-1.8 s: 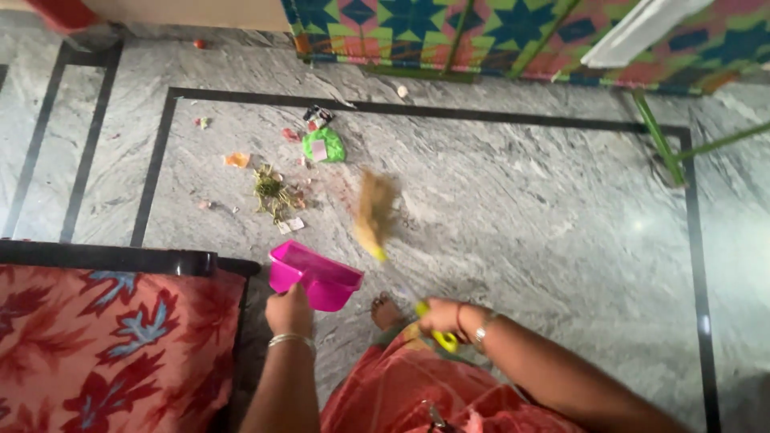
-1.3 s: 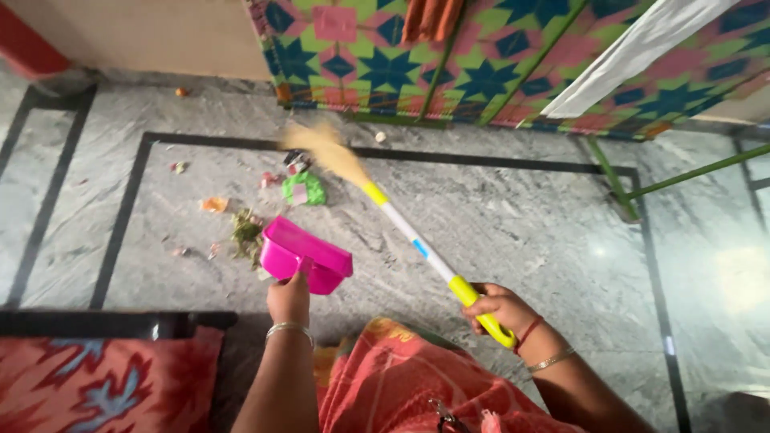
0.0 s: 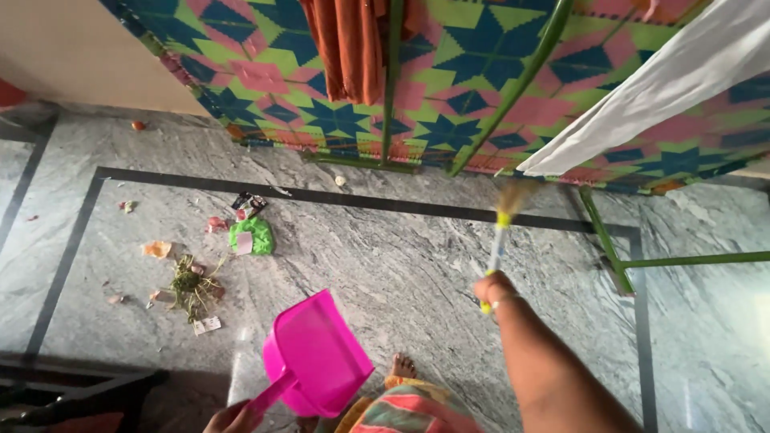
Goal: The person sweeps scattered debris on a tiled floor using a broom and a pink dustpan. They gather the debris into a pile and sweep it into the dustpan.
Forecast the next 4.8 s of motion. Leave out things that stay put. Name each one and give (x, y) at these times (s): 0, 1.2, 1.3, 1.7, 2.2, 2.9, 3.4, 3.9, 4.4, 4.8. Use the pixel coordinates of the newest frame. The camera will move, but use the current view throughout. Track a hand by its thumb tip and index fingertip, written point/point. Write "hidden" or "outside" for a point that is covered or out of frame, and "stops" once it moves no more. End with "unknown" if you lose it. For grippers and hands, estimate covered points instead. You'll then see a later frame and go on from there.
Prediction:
grass broom with yellow and white handle: (503, 224) (473, 297) (438, 298) (265, 286) (384, 282) (209, 261) (339, 231) (239, 240) (69, 216) (94, 269)
pink dustpan: (315, 357) (284, 385) (273, 381) (208, 371) (198, 351) (189, 371) (186, 353) (207, 311) (152, 248) (130, 212)
crumpled green bag: (251, 237) (251, 237) (251, 237) (239, 255) (131, 223) stops
pale pink paper scrap: (244, 243) (244, 243) (244, 243) (244, 265) (180, 269) stops
left hand: (261, 380)/(258, 392) (268, 396)/(272, 400) (255, 397)/(257, 400) (194, 403)/(202, 402) (193, 380)/(204, 380) (195, 375)/(200, 385) (187, 346)/(189, 357) (185, 320)/(200, 320) (166, 219)/(181, 229) (150, 240)/(154, 246)
right hand: (477, 288)/(495, 278) (513, 382)/(517, 365) (469, 374)/(471, 363) (343, 346)/(343, 317) (442, 336)/(447, 322) (319, 308)/(321, 298) (350, 273)/(354, 270) (315, 268)/(319, 264) (228, 208)/(212, 211) (219, 196)/(223, 193)

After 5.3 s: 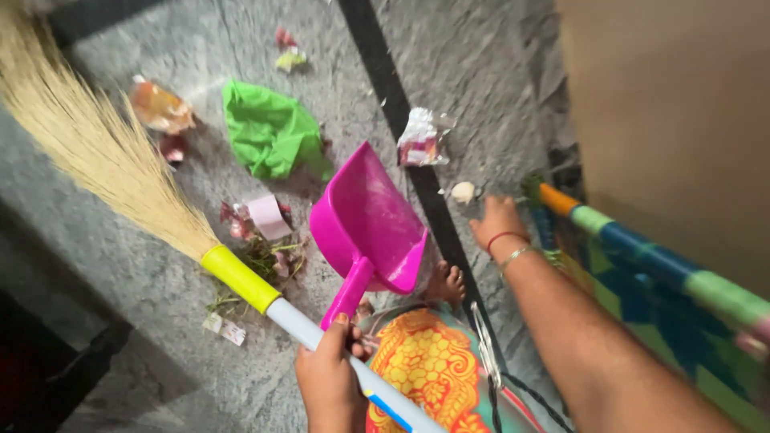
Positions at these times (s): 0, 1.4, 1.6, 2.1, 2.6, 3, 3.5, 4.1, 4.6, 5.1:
grass broom with yellow and white handle: (243, 281) hidden hidden outside outside outside outside outside outside outside
pink dustpan: (367, 229) hidden hidden outside outside outside outside outside outside outside
white garlic bulb: (463, 191) hidden hidden outside outside outside outside outside outside outside

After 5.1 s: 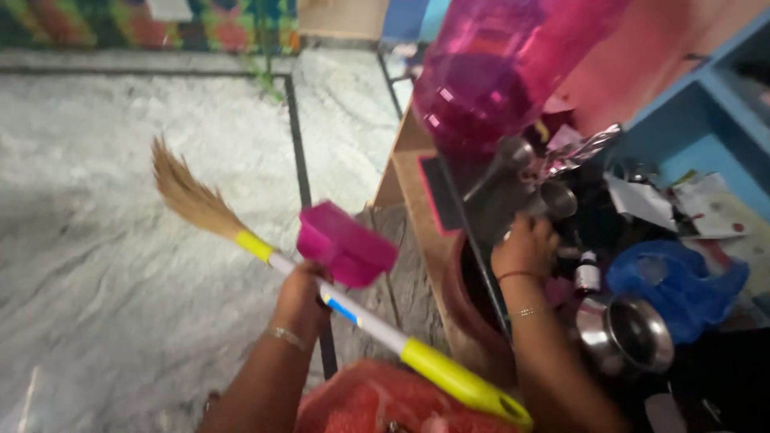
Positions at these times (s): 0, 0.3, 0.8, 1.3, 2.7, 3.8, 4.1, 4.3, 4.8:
grass broom with yellow and white handle: (256, 248) (173, 279) outside (66, 210) (36, 106) outside outside outside outside
pink dustpan: (344, 245) (254, 263) (80, 337) outside outside outside outside outside outside
white garlic bulb: (469, 228) (501, 241) hidden hidden hidden hidden hidden hidden hidden
left hand: (320, 264)/(320, 269) (255, 279)/(261, 286) (74, 330)/(89, 337) outside outside outside outside outside outside
right hand: (502, 244)/(517, 213) (328, 294)/(318, 275) (152, 325)/(151, 316) (114, 239)/(124, 246) (53, 120)/(52, 117) outside outside outside outside

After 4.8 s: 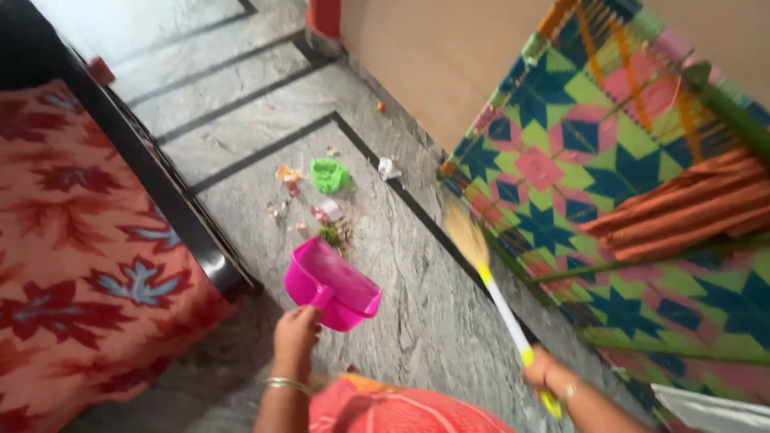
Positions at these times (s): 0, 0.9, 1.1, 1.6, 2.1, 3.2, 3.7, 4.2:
grass broom with yellow and white handle: (486, 277) (491, 290) (433, 342) (450, 210) (422, 176) (413, 152) (391, 208) (342, 242)
pink dustpan: (331, 285) (328, 259) (327, 260) (320, 256) (327, 256) (335, 287) (335, 308) (307, 360)
left hand: (312, 308)/(318, 308) (317, 278)/(322, 279) (311, 272)/(317, 274) (302, 261)/(306, 267) (322, 277)/(326, 281) (334, 312)/(341, 313) (334, 326)/(341, 326) (316, 378)/(324, 374)
right hand: (507, 364)/(513, 360) (522, 366)/(523, 365) (481, 373)/(482, 378) (490, 288)/(494, 290) (455, 227)/(458, 229) (457, 200)/(461, 201) (412, 239)/(416, 239) (461, 257)/(471, 256)

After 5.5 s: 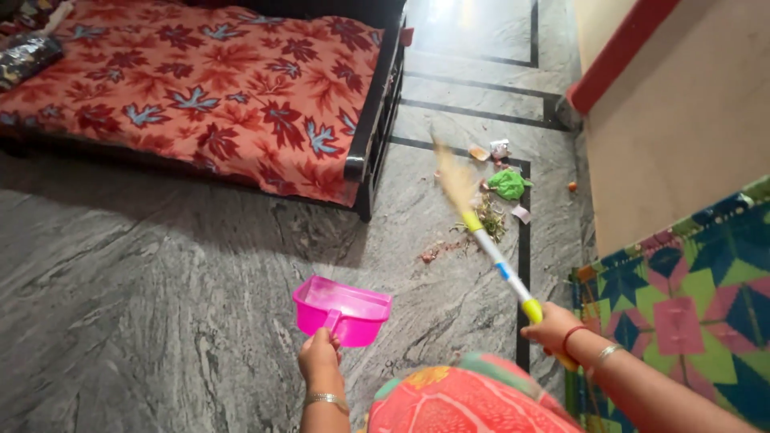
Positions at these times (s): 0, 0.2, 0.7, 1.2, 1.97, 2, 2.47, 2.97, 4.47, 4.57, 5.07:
grass broom with yellow and white handle: (473, 223) (408, 300) (410, 278) (493, 215) (564, 195) (563, 188) (510, 193) (569, 241) (581, 174) (571, 175) (477, 211)
pink dustpan: (340, 312) (330, 317) (372, 343) (417, 288) (451, 257) (450, 254) (439, 244) (419, 258) (469, 216) (471, 205) (420, 224)
clump of green vegetable stems: (487, 220) (489, 222) (489, 222) (489, 222) (489, 222) (489, 222) (489, 222) (489, 222) (489, 165) (489, 149) (485, 147)
orange wrapper: (479, 153) (483, 154) (483, 154) (483, 154) (483, 154) (545, 129) (510, 132) stops
left hand: (326, 328)/(331, 329) (321, 335)/(327, 335) (355, 346)/(363, 348) (402, 299)/(412, 308) (437, 272)/(440, 277) (437, 269)/(440, 274) (421, 262)/(426, 266) (412, 255)/(416, 263) (447, 228)/(450, 233) (452, 220)/(454, 224) (403, 235)/(408, 239)
right hand: (523, 331)/(535, 326) (517, 351)/(524, 336) (477, 316)/(484, 315) (552, 272)/(562, 274) (614, 241)/(624, 245) (607, 238)/(618, 244) (596, 244)/(603, 237) (642, 223)/(642, 220) (657, 213)/(673, 223) (652, 228)/(666, 235) (555, 238)/(564, 238)

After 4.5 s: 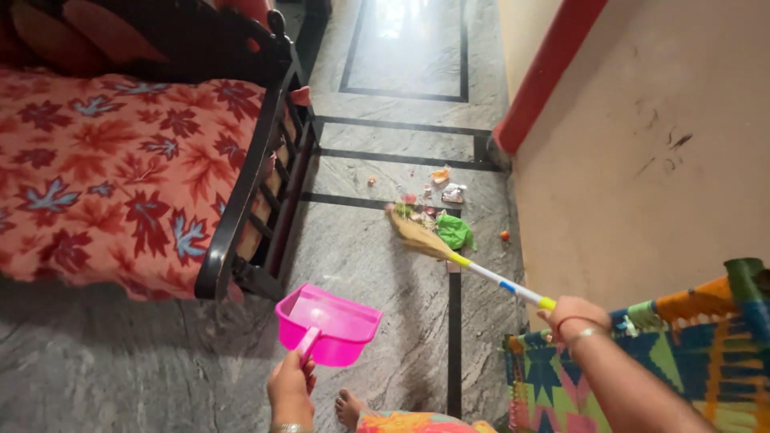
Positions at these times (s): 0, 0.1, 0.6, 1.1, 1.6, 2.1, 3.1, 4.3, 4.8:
grass broom with yellow and white handle: (460, 260) (451, 260) (353, 306) (368, 244) (338, 243) (387, 167) (396, 196) (365, 198) (405, 148)
pink dustpan: (327, 326) (328, 313) (267, 344) (271, 337) (304, 295) (310, 245) (328, 188) (307, 144) (316, 156)
clump of green vegetable stems: (409, 214) (407, 196) (410, 190) stops
left hand: (295, 349)/(301, 353) (300, 339)/(305, 341) (241, 365)/(248, 368) (254, 354)/(258, 359) (293, 315)/(298, 318) (299, 265)/(302, 268) (316, 205)/(320, 206) (301, 155)/(305, 159) (309, 161)/(311, 165)
right hand: (537, 312)/(557, 321) (532, 330)/(551, 335) (433, 339)/(446, 335) (437, 318)/(458, 316) (416, 260)/(424, 254) (430, 217)/(443, 217) (496, 209)/(503, 206) (443, 233)/(457, 231) (451, 204)/(468, 208)

